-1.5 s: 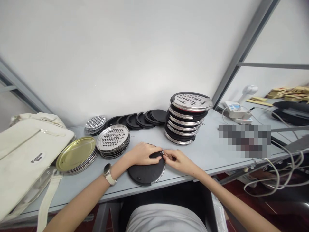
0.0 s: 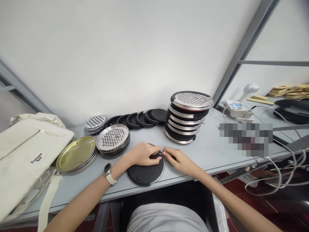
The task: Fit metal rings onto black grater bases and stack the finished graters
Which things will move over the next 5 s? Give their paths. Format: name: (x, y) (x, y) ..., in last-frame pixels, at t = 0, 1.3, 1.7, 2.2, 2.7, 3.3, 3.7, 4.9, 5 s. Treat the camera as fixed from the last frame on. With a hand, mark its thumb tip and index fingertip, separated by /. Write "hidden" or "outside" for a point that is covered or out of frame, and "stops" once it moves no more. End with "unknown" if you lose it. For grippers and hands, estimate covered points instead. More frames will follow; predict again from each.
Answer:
left hand: (159, 159)/(155, 156) (159, 158)/(160, 155) (160, 157)/(161, 155) (159, 157)/(162, 155) (160, 158)/(163, 155) (160, 157)/(163, 154) (159, 158)/(164, 151) stops

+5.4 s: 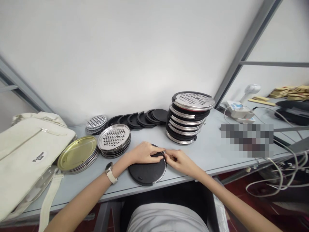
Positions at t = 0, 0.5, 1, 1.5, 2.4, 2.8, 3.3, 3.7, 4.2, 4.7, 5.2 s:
small metal ring: (165, 152) (165, 152) (166, 151) (169, 147) (165, 150) (163, 149) stops
left hand: (161, 157)/(166, 151) (162, 158)/(166, 152) (160, 155)/(165, 153) (160, 155)/(158, 152) (160, 156)/(156, 156) (159, 156)/(156, 156) (158, 156)/(156, 155) (158, 156)/(155, 155) (156, 158)/(152, 156) stops
right hand: (165, 155)/(172, 162) (166, 158)/(173, 162) (167, 151)/(175, 158) (168, 150)/(170, 154) (168, 148)/(169, 151) (167, 148)/(166, 151) (162, 150)/(159, 150) (163, 154)/(161, 151) (163, 155)/(161, 152) (163, 155)/(162, 152) (163, 155)/(164, 153)

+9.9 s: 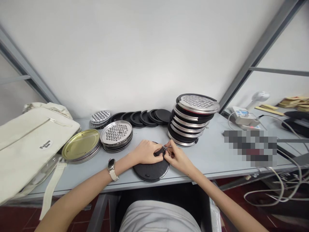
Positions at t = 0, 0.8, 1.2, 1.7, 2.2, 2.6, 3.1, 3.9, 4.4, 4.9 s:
round black grater base with metal rim: (152, 162) (151, 162) (150, 160) (149, 161) (149, 161) (149, 161) (149, 163) (148, 163) (148, 163) (146, 158)
small metal ring: (165, 148) (165, 148) (165, 148) (164, 147) (164, 149) (164, 148) (164, 150) (165, 152) (165, 153) (160, 158)
right hand: (166, 153)/(166, 150) (166, 153)/(167, 152) (166, 152)/(166, 152) (166, 150)/(163, 149) (165, 152)/(164, 152) (167, 148)/(167, 150) (164, 149)/(169, 157) (165, 152)/(171, 160) (166, 153)/(170, 161) (163, 160)/(166, 167)

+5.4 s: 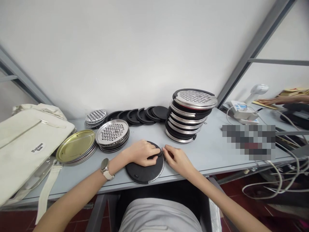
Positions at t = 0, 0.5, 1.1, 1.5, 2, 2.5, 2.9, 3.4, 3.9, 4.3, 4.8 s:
small metal ring: (162, 150) (162, 150) (162, 150) (159, 155) (161, 151) stops
left hand: (156, 157)/(154, 156) (158, 157)/(153, 156) (159, 157)/(155, 155) (156, 150)/(152, 150) (158, 159)/(155, 156) (159, 156)/(153, 155) (159, 154)/(153, 154) (157, 149)/(152, 150) (157, 152)/(152, 153) (158, 157)/(152, 157) (158, 157)/(160, 153)
right hand: (164, 150)/(168, 158) (163, 151)/(165, 159) (164, 153)/(165, 159) (162, 157)/(163, 162) (163, 152)/(164, 159) (163, 150)/(165, 158) (164, 150)/(164, 156) (163, 153)/(164, 158) (164, 150)/(166, 158) (163, 151)/(164, 159) (163, 153)/(163, 157)

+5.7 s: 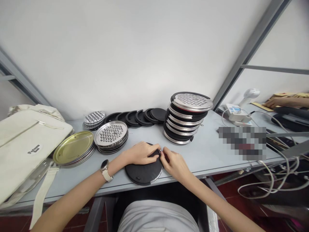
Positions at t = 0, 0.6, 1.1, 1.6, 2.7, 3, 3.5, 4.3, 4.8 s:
left hand: (157, 156)/(157, 153) (157, 156)/(159, 151) (156, 157)/(158, 151) (156, 157)/(159, 151) (156, 157)/(160, 150) (155, 155)/(159, 149) (154, 150)/(150, 148) (157, 158)/(152, 158) (157, 158)/(151, 157)

